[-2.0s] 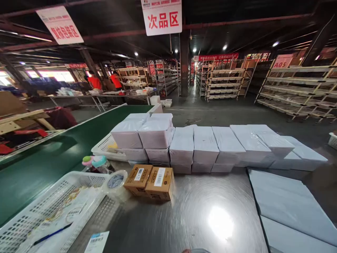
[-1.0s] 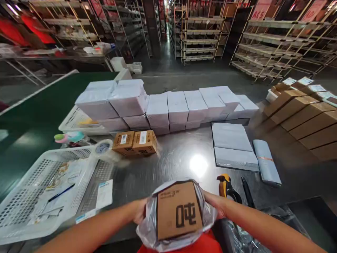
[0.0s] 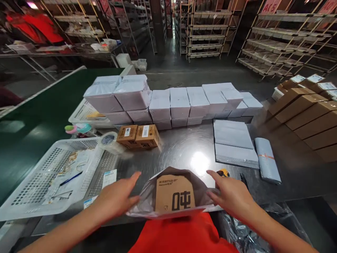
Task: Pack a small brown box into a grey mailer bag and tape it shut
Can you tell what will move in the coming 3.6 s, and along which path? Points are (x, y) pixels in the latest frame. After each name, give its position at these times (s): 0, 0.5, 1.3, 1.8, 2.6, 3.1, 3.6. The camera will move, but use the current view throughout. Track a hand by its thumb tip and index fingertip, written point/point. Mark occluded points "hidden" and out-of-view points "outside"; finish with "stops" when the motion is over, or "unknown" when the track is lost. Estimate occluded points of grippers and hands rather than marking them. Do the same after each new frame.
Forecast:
grey mailer bag: (175, 195) (175, 207) (174, 206) (177, 200) (164, 197) (173, 198) (169, 203)
small brown box: (175, 195) (176, 203) (175, 204) (172, 200) (164, 206) (170, 194) (174, 196)
left hand: (139, 196)/(140, 177) (163, 184)/(165, 190) (165, 186)/(171, 188) (138, 206)/(143, 204) (140, 191)/(139, 192) (136, 192)/(137, 195) (132, 198)/(130, 201)
right hand: (210, 189)/(206, 172) (188, 179)/(188, 182) (186, 190)/(178, 183) (183, 193)/(176, 184) (133, 203)/(136, 198) unknown

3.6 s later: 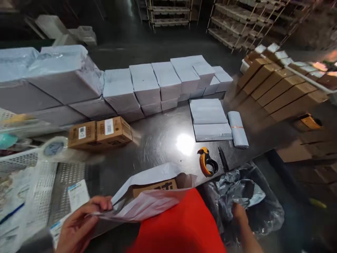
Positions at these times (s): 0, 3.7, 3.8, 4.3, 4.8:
grey mailer bag: (150, 197) (164, 152) (163, 154) (162, 160) (165, 157)
yellow and black tape dispenser: (207, 162) (207, 162) (207, 162) (210, 160) (191, 131)
left hand: (97, 212)/(98, 214) (159, 134)/(155, 133) (156, 138)/(153, 136) (171, 131)/(169, 126) (170, 132)/(169, 135)
right hand: (228, 184)/(229, 191) (168, 129)/(166, 131) (170, 135)/(169, 135) (207, 171)/(205, 163) (187, 135)/(186, 133)

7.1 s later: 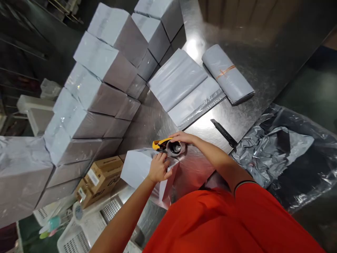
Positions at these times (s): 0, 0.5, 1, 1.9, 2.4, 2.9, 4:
grey mailer bag: (147, 174) (155, 174) (151, 180) (149, 179) (154, 178) (157, 182) (131, 183)
yellow and black tape dispenser: (171, 146) (198, 202) (171, 179) (189, 170) (193, 218) (194, 234) (142, 160)
left hand: (173, 167)/(168, 166) (159, 144)/(159, 145) (127, 159)/(123, 155) (171, 166)/(166, 167) (163, 152)/(161, 151) (167, 153)/(167, 151) (147, 196)/(140, 164)
right hand: (171, 140)/(169, 140) (204, 205)/(200, 189) (174, 165)/(173, 157) (190, 157)/(186, 154) (196, 210)/(192, 194) (196, 217)/(191, 203) (159, 152)/(159, 147)

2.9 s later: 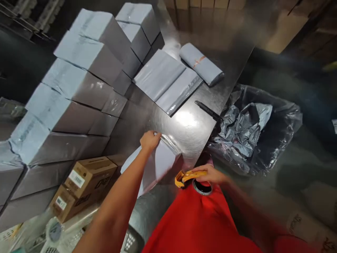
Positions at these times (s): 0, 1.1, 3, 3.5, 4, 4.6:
grey mailer bag: (153, 164) (125, 153) (129, 174) (131, 188) (126, 207) (131, 179)
yellow and black tape dispenser: (195, 181) (149, 134) (159, 147) (177, 189) (177, 200) (173, 157)
left hand: (159, 134)/(159, 135) (146, 164)/(134, 137) (144, 167)/(142, 168) (122, 159)/(125, 165) (135, 237)/(147, 210) (134, 165)/(130, 158)
right hand: (195, 180)/(189, 173) (152, 128)/(151, 128) (160, 142)/(156, 141) (185, 184)/(179, 174) (183, 197)/(177, 188) (177, 151)/(172, 147)

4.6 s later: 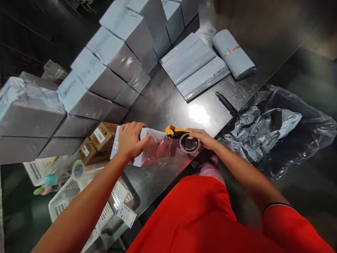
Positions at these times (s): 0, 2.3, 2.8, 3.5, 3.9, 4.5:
grey mailer bag: (145, 145) (46, 74) (41, 76) stops
yellow and black tape dispenser: (183, 138) hidden hidden hidden hidden (185, 125)
small brown box with barcode label: (104, 136) (104, 136) (104, 136) (95, 134) (105, 130) (149, 147)
small brown box with barcode label: (88, 151) (88, 151) (87, 144) (100, 144) (104, 143) (100, 147)
left hand: (150, 134)/(147, 129) (19, 80)/(52, 104) (72, 130)/(78, 131) (95, 151)/(85, 155) (107, 142)/(91, 149) (90, 155)/(60, 152)

